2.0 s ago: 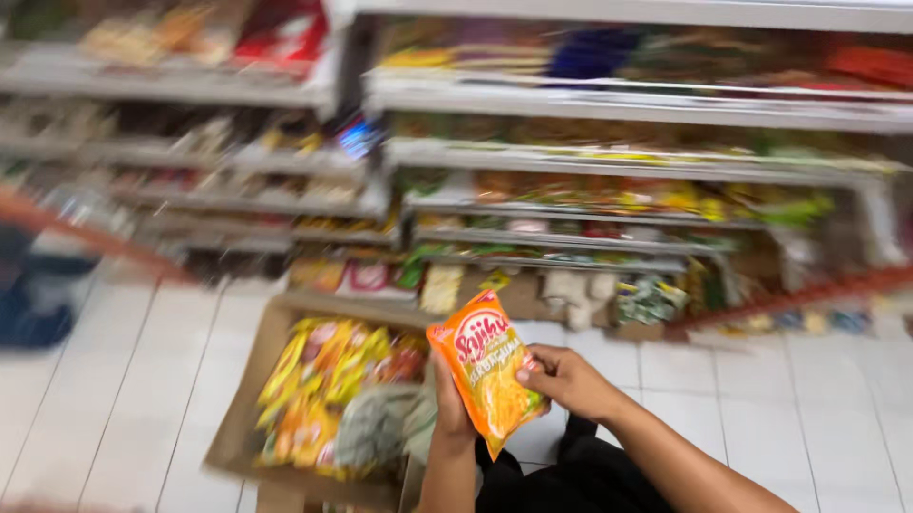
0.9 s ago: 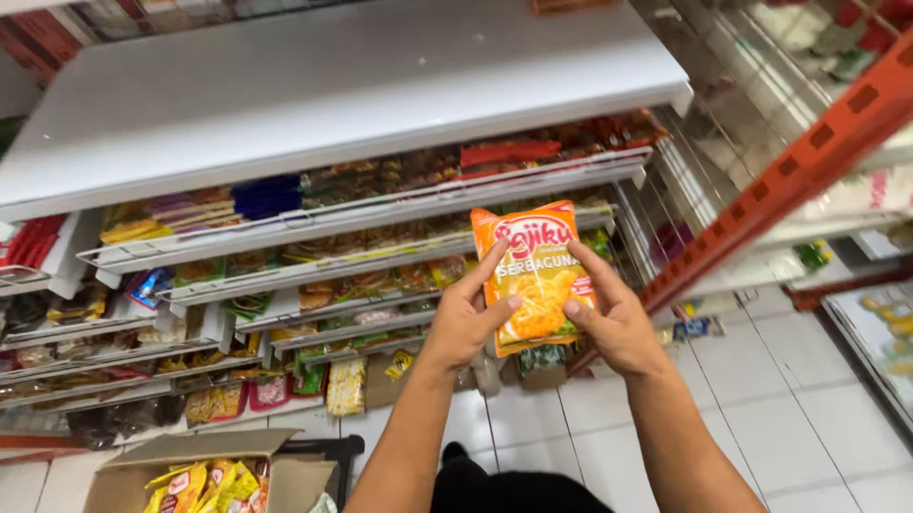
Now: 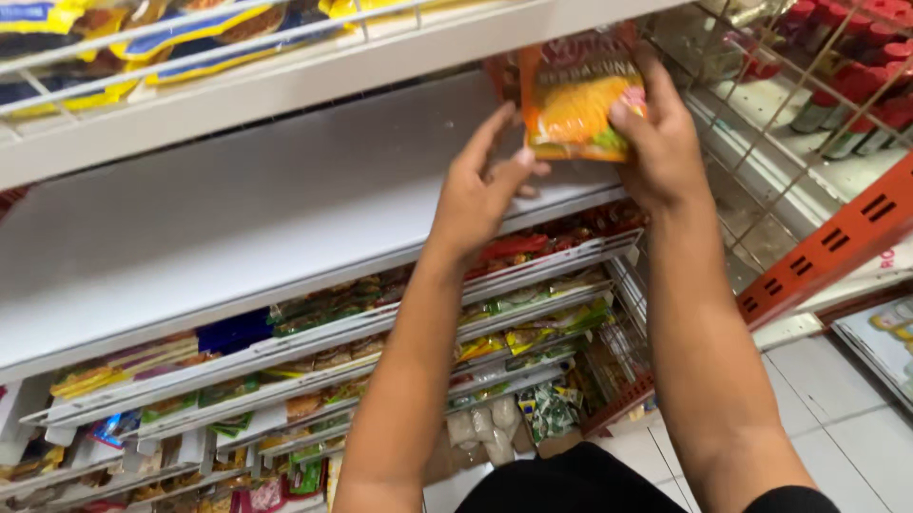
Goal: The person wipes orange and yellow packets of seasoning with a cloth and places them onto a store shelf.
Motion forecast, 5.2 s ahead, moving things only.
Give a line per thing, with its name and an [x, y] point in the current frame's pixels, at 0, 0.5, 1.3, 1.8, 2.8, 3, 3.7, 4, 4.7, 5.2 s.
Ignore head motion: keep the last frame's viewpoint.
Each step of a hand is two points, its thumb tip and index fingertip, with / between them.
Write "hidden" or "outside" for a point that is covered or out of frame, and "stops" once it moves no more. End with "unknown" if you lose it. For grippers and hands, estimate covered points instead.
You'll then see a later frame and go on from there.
orange Sajiku seasoning packet: [582, 93] [566, 53] [578, 41] [582, 40] [578, 29] hidden hidden hidden hidden hidden
left hand: [529, 156]/[511, 106] [518, 31]/[515, 43] outside outside outside outside outside outside outside outside
right hand: [613, 117]/[630, 54] outside outside outside outside outside outside outside outside outside

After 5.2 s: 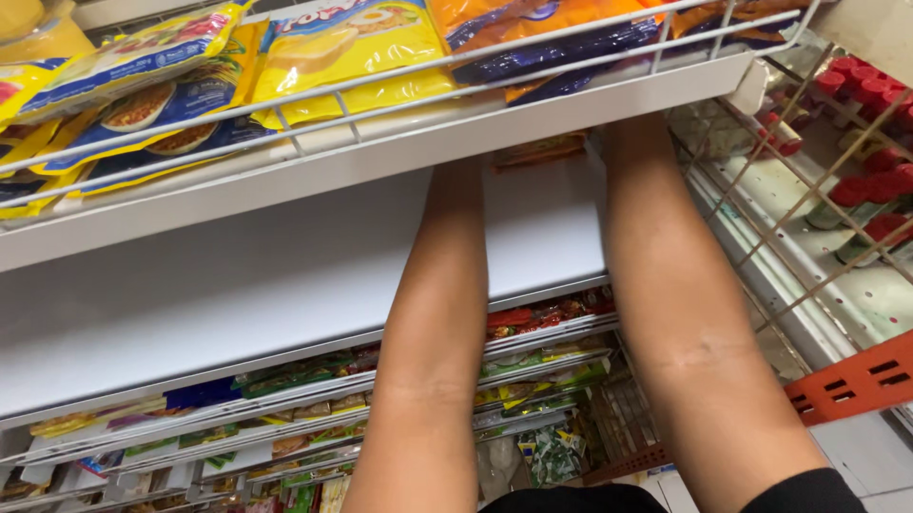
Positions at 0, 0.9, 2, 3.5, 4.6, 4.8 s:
left hand: [483, 61]/[456, 61] [487, 62]/[455, 59] outside outside outside outside
right hand: [585, 2]/outside [556, 30]/[561, 10] [515, 481]/[507, 464] outside outside outside

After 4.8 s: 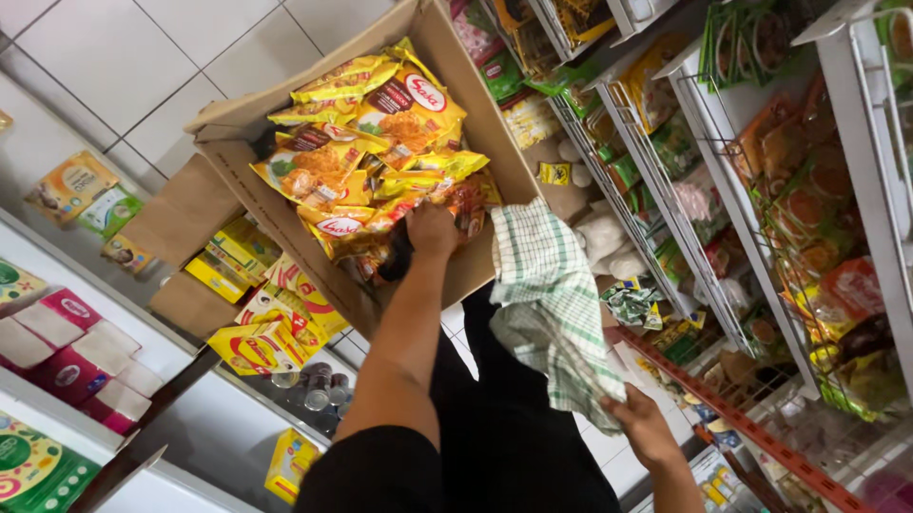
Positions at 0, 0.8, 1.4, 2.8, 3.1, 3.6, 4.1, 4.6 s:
green and white checked cloth: [549, 306] outside outside outside outside outside outside outside
orange Sajiku seasoning packet: [456, 205] [425, 270] [532, 322] outside outside outside outside outside
left hand: [445, 216]/[438, 207] [447, 315]/[439, 273] [498, 398]/[521, 351] outside outside outside outside outside
right hand: [609, 400]/[622, 386] [493, 386]/[490, 351] [588, 342]/[569, 331] outside outside outside outside outside

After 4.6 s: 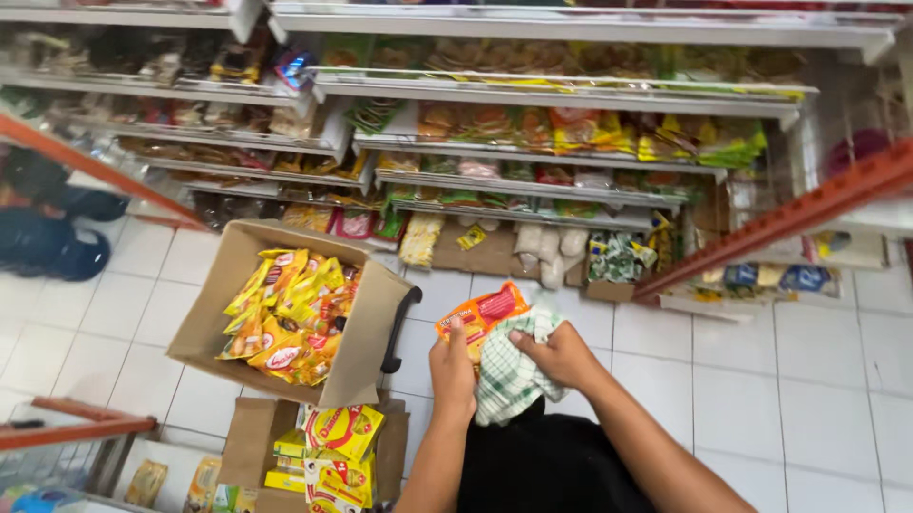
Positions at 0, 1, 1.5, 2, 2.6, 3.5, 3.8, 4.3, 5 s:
green and white checked cloth: [514, 365] [564, 350] [573, 310] [514, 323] [420, 300] [512, 347] [558, 327] [632, 304] [608, 318]
orange Sajiku seasoning packet: [482, 316] [534, 285] [519, 281] [403, 297] [327, 311] [466, 311] [518, 304] [580, 289] [564, 333]
left hand: [456, 322]/[473, 315] [531, 333]/[531, 266] [502, 296]/[504, 273] [372, 314]/[385, 285] [311, 319]/[332, 293] [461, 332]/[476, 317] [510, 316]/[522, 300] [575, 312]/[588, 292] [583, 337]/[594, 316]
right hand: [512, 340]/[506, 328] [561, 313]/[542, 306] [573, 295]/[561, 281] [540, 321]/[528, 304] [404, 301]/[392, 288] [539, 303]/[538, 298] [577, 285]/[576, 274] [652, 271]/[647, 267] [605, 301]/[601, 284]

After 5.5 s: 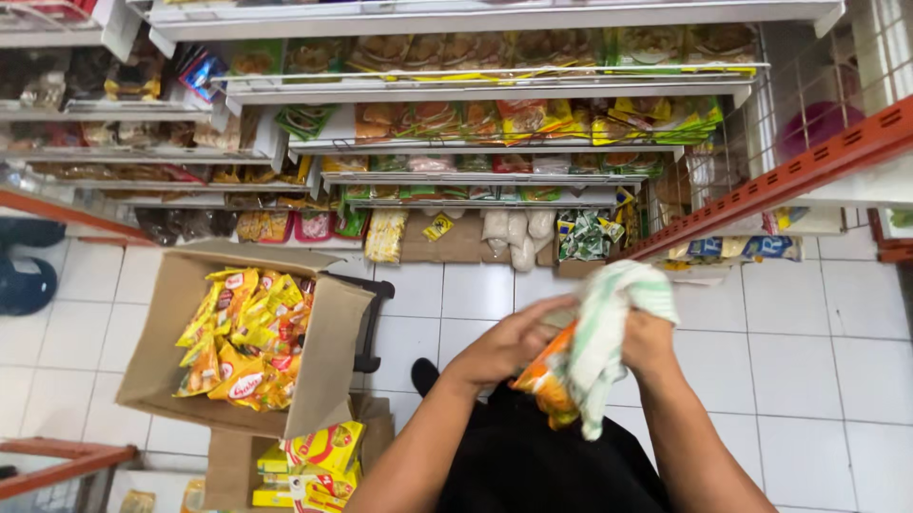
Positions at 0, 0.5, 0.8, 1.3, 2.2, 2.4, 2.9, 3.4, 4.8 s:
green and white checked cloth: [611, 331] [669, 321] [587, 302] [446, 332] [474, 268] [500, 306] [577, 328] [579, 331] [310, 314]
orange Sajiku seasoning packet: [553, 373] [575, 318] [507, 329] [409, 297] [442, 277] [462, 293] [520, 347] [539, 348] [256, 342]
left hand: [563, 350]/[580, 320] [546, 335]/[544, 313] [512, 349]/[513, 329] [403, 315]/[401, 284] [437, 298]/[440, 274] [458, 299]/[464, 280] [543, 319]/[549, 325] [565, 344]/[559, 318] [224, 341]/[249, 301]
right hand: [598, 305]/[598, 288] [679, 280]/[673, 274] [547, 333]/[544, 318] [437, 296]/[430, 271] [484, 237]/[481, 230] [501, 266]/[496, 259] [567, 325]/[560, 318] [557, 312]/[555, 299] [292, 332]/[295, 324]

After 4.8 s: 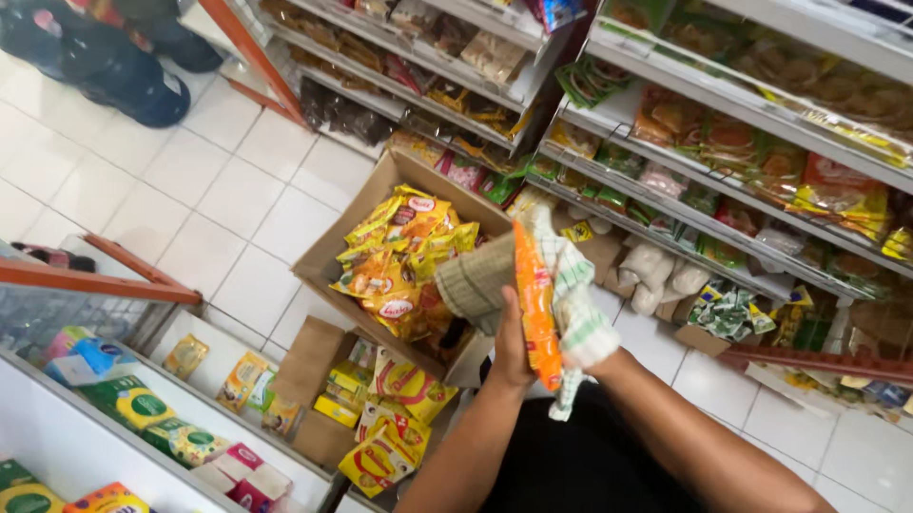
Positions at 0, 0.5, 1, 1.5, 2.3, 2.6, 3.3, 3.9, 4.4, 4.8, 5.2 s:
green and white checked cloth: [559, 296] [594, 318] [592, 312] [567, 268] [546, 274] [544, 287] [501, 309] [544, 322] [568, 295] [540, 324] [534, 297]
orange Sajiku seasoning packet: [536, 306] [566, 272] [528, 302] [510, 295] [489, 296] [472, 286] [490, 286] [506, 286] [515, 317] [453, 297] [460, 346]
left hand: [521, 292]/[532, 258] [555, 296]/[528, 229] [526, 289]/[530, 274] [509, 295]/[511, 277] [475, 290]/[486, 274] [451, 286]/[461, 264] [477, 304]/[496, 273] [488, 332]/[478, 257] [500, 314]/[516, 295] [446, 299]/[470, 278] [432, 340]/[463, 316]
right hand: [531, 303]/[535, 296] [560, 304]/[560, 309] [562, 299]/[558, 289] [546, 251]/[540, 236] [516, 275]/[517, 248] [519, 290]/[515, 258] [477, 365]/[462, 326] [521, 308]/[516, 282] [547, 295]/[545, 288] [541, 336]/[535, 309] [521, 310]/[520, 271]

